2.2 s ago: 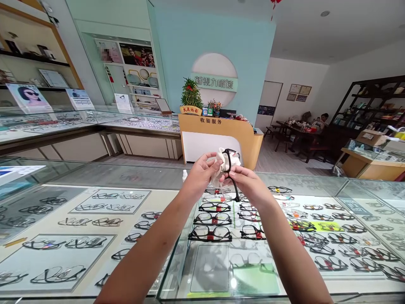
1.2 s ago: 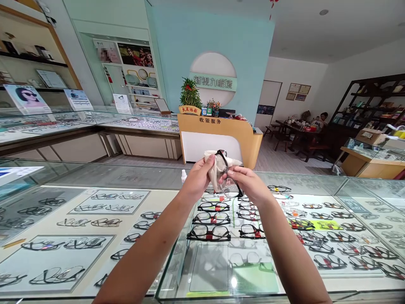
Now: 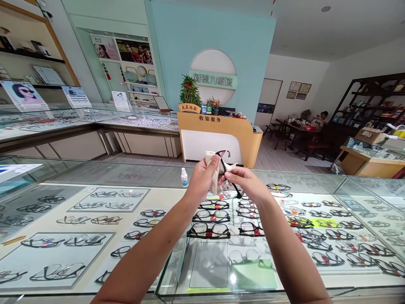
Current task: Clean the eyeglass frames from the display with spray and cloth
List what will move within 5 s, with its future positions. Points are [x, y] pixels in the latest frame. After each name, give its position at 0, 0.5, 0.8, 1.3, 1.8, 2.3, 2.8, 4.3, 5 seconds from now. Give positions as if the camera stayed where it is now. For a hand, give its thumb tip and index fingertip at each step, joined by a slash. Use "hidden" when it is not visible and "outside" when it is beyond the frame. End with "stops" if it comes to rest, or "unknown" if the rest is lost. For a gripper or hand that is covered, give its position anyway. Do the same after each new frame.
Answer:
black-framed eyeglasses: [226, 171] [240, 157] [236, 159] [235, 160] [241, 157] [234, 159] [237, 159] stops
beige cleaning cloth: [214, 170] [226, 179] [227, 182] [228, 182] [232, 181] [227, 182] stops
left hand: [222, 155]/[220, 165] [230, 162]/[234, 167] [232, 163]/[236, 166] [242, 176]/[235, 172] [240, 172]/[241, 171] [232, 164]/[234, 165] [232, 162]/[236, 168] [233, 163]/[235, 170] [243, 176]/[237, 173]
right hand: [224, 173]/[222, 181] [242, 156]/[239, 161] [238, 159]/[235, 164] [236, 160]/[234, 165] [243, 155]/[241, 161] [235, 160]/[235, 168] [238, 158]/[237, 165] [242, 157]/[241, 163] [241, 157]/[239, 163]

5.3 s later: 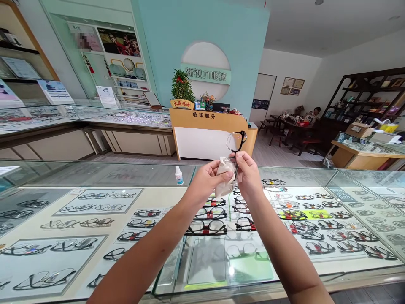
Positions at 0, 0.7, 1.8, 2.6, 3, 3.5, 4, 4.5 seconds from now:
black-framed eyeglasses: [235, 154] [235, 155] [241, 163] [235, 167] [224, 151] [223, 149] stops
beige cleaning cloth: [224, 176] [221, 176] hidden [234, 252] stops
left hand: [237, 178]/[232, 164] [227, 160]/[226, 170] unknown
right hand: [236, 153]/[235, 159] [237, 153]/[236, 160] [243, 161]/[246, 169] [244, 171]/[245, 181] [240, 166]/[248, 140] [238, 161]/[249, 137] stops

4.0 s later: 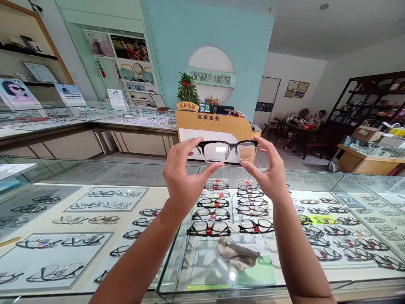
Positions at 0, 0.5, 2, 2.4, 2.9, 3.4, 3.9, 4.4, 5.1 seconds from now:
right hand: [243, 162]/[253, 137] [243, 160]/[254, 139] [241, 159]/[253, 140] [241, 160]/[252, 140] [241, 160]/[251, 142] [240, 161]/[252, 141] [241, 161]/[253, 139] [261, 149]/[253, 144] [261, 148]/[250, 148]

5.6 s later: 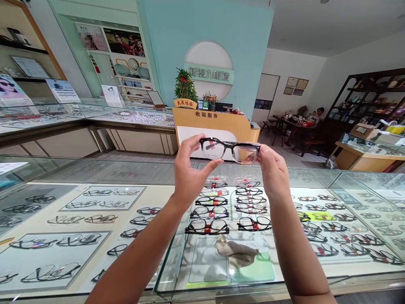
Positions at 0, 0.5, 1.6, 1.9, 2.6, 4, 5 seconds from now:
black-framed eyeglasses: [229, 149] [228, 150] [230, 166] [232, 162] [298, 179] hidden [279, 198]
left hand: [222, 159]/[205, 136] [220, 158]/[206, 134] [226, 174]/[219, 140] [226, 170]/[214, 139] [221, 169]/[217, 173] [214, 172]/[211, 178] [214, 169]/[209, 176]
right hand: [261, 147]/[245, 145] [258, 149]/[243, 149] [235, 169]/[233, 172] [235, 166]/[233, 167] [296, 176]/[297, 176] [289, 183]/[290, 185] [288, 171]/[287, 172]

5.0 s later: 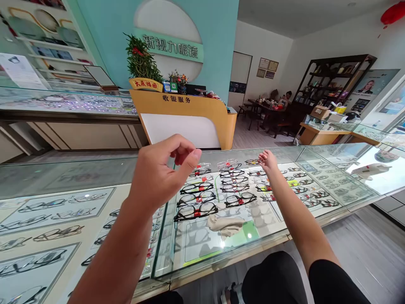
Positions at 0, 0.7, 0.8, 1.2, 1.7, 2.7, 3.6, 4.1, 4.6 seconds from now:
thin-framed eyeglasses: [254, 162] [215, 173] [214, 174] [214, 176] [211, 176] [212, 176] [212, 176] [213, 176] [226, 164]
left hand: [197, 153]/[193, 161] [209, 174]/[207, 174] [211, 176]/[210, 172] [215, 178]/[213, 177] [211, 175]/[208, 177] [192, 167]/[194, 167] [207, 177]/[209, 173] [206, 177]/[208, 174] [206, 176]/[204, 175]
right hand: [265, 151]/[264, 152] [228, 157]/[220, 158] [227, 159]/[218, 160] [227, 162]/[219, 164] [214, 173]/[213, 173] [216, 176]/[216, 180] [216, 176]/[216, 179] [216, 174]/[216, 176] [227, 162]/[227, 162]

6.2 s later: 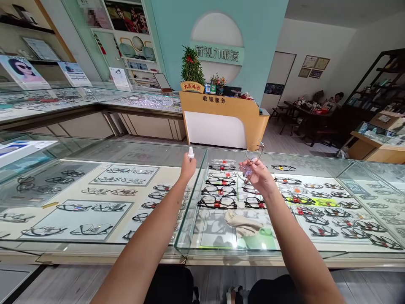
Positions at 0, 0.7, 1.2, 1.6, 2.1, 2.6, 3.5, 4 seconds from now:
thin-framed eyeglasses: [251, 162] [267, 137] [242, 143] [239, 145] [249, 138] [253, 137] [247, 141] [250, 140]
small white spray bottle: [191, 155] [220, 139] [218, 144] [221, 145] [231, 154] [206, 138] [184, 160] [189, 158]
left hand: [196, 158]/[195, 156] [212, 116]/[224, 151] [223, 132]/[217, 153] [225, 135]/[220, 154] [241, 149]/[229, 164] [213, 140]/[212, 145] [190, 164]/[187, 160] [200, 155]/[195, 150]
right hand: [252, 165]/[254, 163] [267, 139]/[267, 141] [242, 145]/[242, 152] [241, 147]/[242, 153] [252, 135]/[250, 142] [256, 134]/[253, 141] [250, 139]/[247, 145] [253, 137]/[250, 143]

